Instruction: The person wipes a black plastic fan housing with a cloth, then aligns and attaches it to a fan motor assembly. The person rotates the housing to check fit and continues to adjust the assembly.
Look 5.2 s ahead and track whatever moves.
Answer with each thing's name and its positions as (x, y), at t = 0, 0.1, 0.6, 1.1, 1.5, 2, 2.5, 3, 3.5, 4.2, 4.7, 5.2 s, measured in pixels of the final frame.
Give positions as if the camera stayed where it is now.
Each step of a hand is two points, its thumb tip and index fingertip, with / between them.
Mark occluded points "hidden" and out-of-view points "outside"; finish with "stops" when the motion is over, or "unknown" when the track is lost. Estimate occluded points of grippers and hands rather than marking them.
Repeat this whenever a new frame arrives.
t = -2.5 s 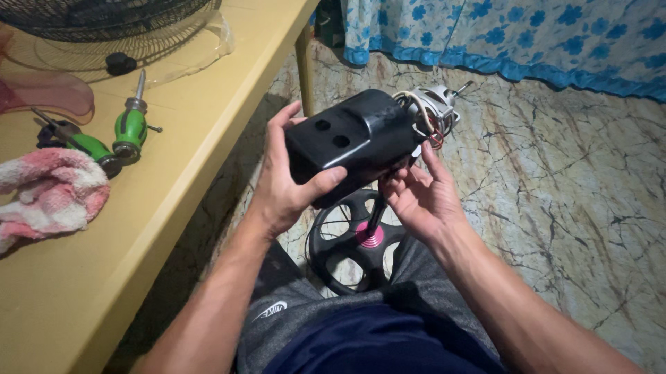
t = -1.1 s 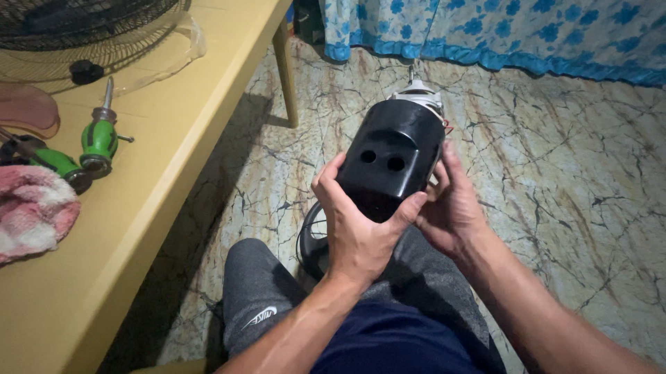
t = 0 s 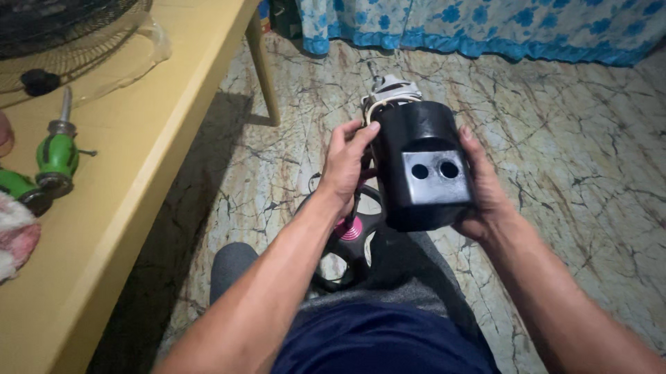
black plastic motor housing: (421, 164) (426, 165) (431, 161) (433, 160) (442, 158) (431, 151) (420, 143) (413, 144) (420, 140) (434, 148) (438, 148) (446, 153)
fan motor on black and pink stand: (356, 203) (360, 203) (357, 166) (357, 168) (360, 170) (360, 170) (360, 163) (372, 185) (360, 185) (365, 185) stops
left hand: (372, 126)/(366, 121) (377, 130)/(368, 129) (399, 129)/(414, 132) (397, 132)/(389, 136) (398, 130)/(393, 140) (396, 130)/(384, 138) (384, 139)/(379, 144) (376, 142)/(380, 149) (358, 115)/(360, 104) (382, 121)/(370, 108) (391, 131)/(376, 118) (387, 127)/(384, 132)
right hand: (469, 129)/(423, 146) (472, 127)/(427, 145) (473, 116)/(432, 137) (490, 182)/(492, 154) (428, 214)/(511, 154) (411, 201)/(496, 138) (402, 187)/(473, 135) (388, 195)/(465, 138) (398, 183)/(471, 132) (412, 198)/(484, 142) (418, 194)/(489, 142) (436, 201)/(502, 144)

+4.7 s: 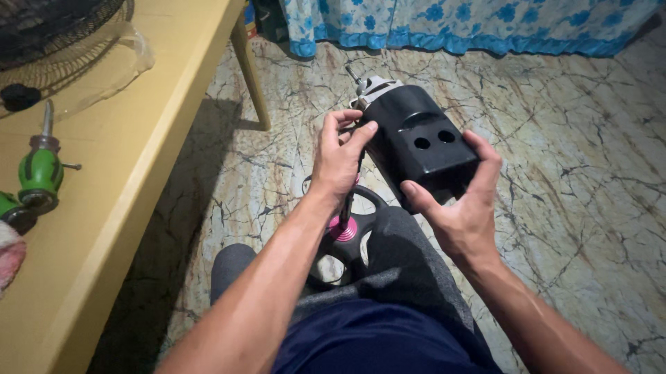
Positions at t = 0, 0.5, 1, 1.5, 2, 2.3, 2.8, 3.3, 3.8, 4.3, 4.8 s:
black plastic motor housing: (420, 142) (428, 147) (427, 146) (427, 149) (416, 145) (415, 144) (411, 140) (407, 137) (407, 138) (410, 140) (414, 142)
fan motor on black and pink stand: (350, 189) (350, 188) (348, 191) (347, 195) (346, 194) (345, 194) (342, 201) (343, 200) (346, 200) (352, 221) (345, 222)
left hand: (374, 128)/(359, 116) (370, 124)/(368, 129) (368, 128)/(379, 131) (366, 125)/(388, 134) (362, 121)/(386, 135) (366, 125)/(384, 135) (363, 127)/(380, 133) (365, 123)/(371, 137) (371, 118)/(362, 138) (396, 131)/(392, 116) (410, 147)/(408, 137)
right hand: (403, 189)/(470, 134) (421, 195)/(482, 136) (419, 204)/(480, 131) (420, 208)/(477, 126) (408, 200)/(464, 117) (411, 198)/(461, 116) (402, 199)/(452, 110) (402, 196)/(433, 122) (406, 191)/(436, 127) (398, 192)/(430, 130) (401, 197)/(432, 135)

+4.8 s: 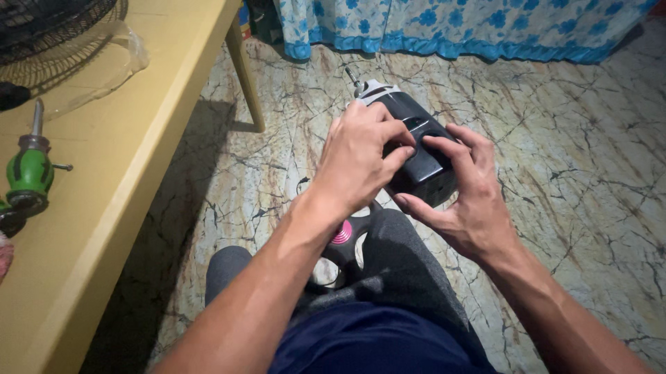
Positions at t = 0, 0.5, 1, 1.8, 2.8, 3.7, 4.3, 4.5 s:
fan motor on black and pink stand: (344, 223) (344, 223) (344, 223) (347, 229) (327, 208) stops
left hand: (409, 150)/(408, 141) (411, 157)/(407, 145) (416, 178)/(412, 153) (419, 155)/(372, 93) (410, 155)/(387, 116) (401, 163)/(406, 146) (411, 181)/(403, 158) (412, 182)/(401, 156)
right hand: (400, 201)/(431, 139) (398, 206)/(431, 144) (399, 206)/(435, 149) (402, 208)/(435, 141) (432, 154)/(437, 169) (421, 165)/(423, 177) (422, 163)/(431, 178) (422, 158)/(424, 170)

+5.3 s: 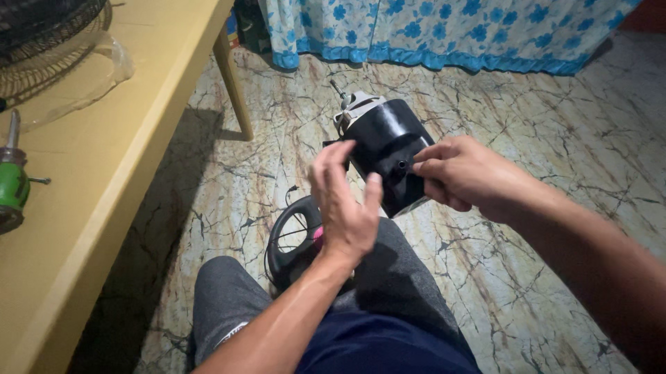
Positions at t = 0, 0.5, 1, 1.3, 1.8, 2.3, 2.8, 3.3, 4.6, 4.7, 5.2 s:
black plastic motor housing: (393, 155) (390, 152) (375, 150) (372, 152) (385, 163) (376, 156) (376, 155) (380, 154) (373, 151) stops
fan motor on black and pink stand: (316, 223) (331, 173) (333, 195) (334, 206) (336, 204) (336, 203) stops
left hand: (377, 176)/(346, 143) (375, 150)/(348, 150) (361, 139)/(356, 140) (359, 123)/(326, 106) (363, 128)/(342, 115) (367, 129)/(342, 111) (367, 129)/(348, 111) (372, 128)/(342, 113) (381, 132)/(334, 106) (381, 134)/(338, 107) (384, 140)/(339, 108)
right hand: (413, 165)/(408, 173) (441, 136)/(437, 129) (404, 141)/(407, 124) (407, 140)/(406, 125) (415, 190)/(425, 163) (405, 179)/(408, 156) (405, 179)/(405, 157) (418, 171)/(408, 156) (402, 146)/(408, 141) (403, 146)/(408, 142) (399, 155)/(406, 152)

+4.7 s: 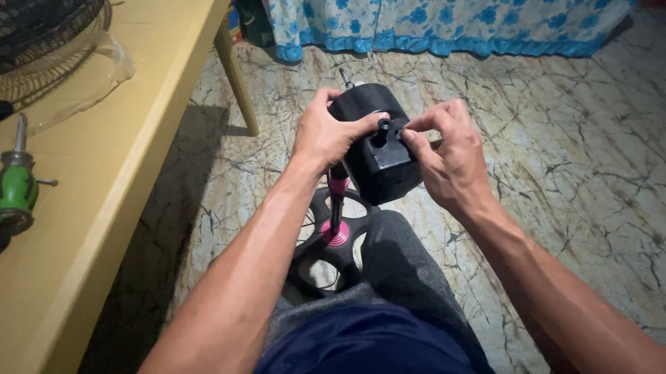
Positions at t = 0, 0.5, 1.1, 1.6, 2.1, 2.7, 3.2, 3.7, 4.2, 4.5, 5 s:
black plastic motor housing: (378, 141) (377, 144) (378, 143) (376, 143) (366, 143) (344, 137) (323, 136) stops
fan motor on black and pink stand: (337, 189) (339, 191) (338, 190) (338, 190) (337, 200) (306, 232) stops
small metal screw: (48, 183) (48, 183) (48, 183) (48, 183) (48, 183) (48, 183) (48, 183) (48, 183) (55, 170) (110, 155) hidden
left hand: (383, 122)/(338, 97) (386, 128)/(340, 97) (388, 133)/(340, 97) (378, 126)/(330, 99) (333, 122)/(322, 121) (271, 137)/(276, 147) (53, 164)/(72, 176) outside (3, 205)/outside (38, 193)/(30, 188) (292, 199)/(276, 148)
right hand: (406, 133)/(411, 128) (403, 143)/(409, 140) (401, 145)/(406, 138) (405, 154)/(410, 129) (415, 161)/(410, 143) (356, 136)/(357, 140) (166, 184)/(164, 174) (25, 189)/(22, 170) (28, 176)/(49, 167) (97, 158)/(106, 160) (325, 228)/(312, 228)

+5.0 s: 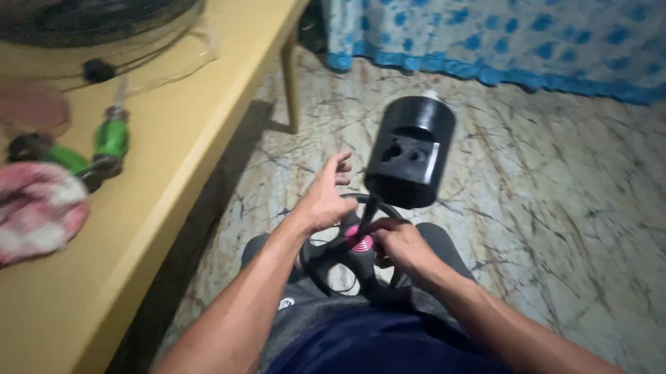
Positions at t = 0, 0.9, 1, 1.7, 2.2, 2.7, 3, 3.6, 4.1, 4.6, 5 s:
black plastic motor housing: (411, 152) (436, 152) (435, 152) (448, 138) (412, 121) (374, 117) (380, 124) (347, 176) (357, 143) (324, 186) (332, 195)
fan motor on black and pink stand: (368, 213) (384, 222) (384, 224) (371, 254) (378, 235) (368, 219) (380, 221) (412, 241) (442, 211) (440, 233) (448, 253)
left hand: (356, 203)/(349, 153) (422, 211)/(400, 138) (422, 210)/(402, 138) (450, 199)/(402, 121) (434, 159)/(373, 119) (394, 155)/(306, 122) (401, 162)/(343, 83) (370, 182)/(295, 156) (382, 143)/(306, 124) (329, 175)/(273, 182) (325, 182)/(285, 184)
right hand: (379, 238)/(365, 235) (411, 166)/(399, 157) (412, 167)/(399, 156) (419, 158)/(397, 147) (364, 152)/(355, 126) (343, 151)/(333, 128) (347, 152)/(335, 124) (342, 194)/(331, 184) (355, 162)/(353, 157) (347, 201)/(355, 212) (371, 215)/(372, 231)

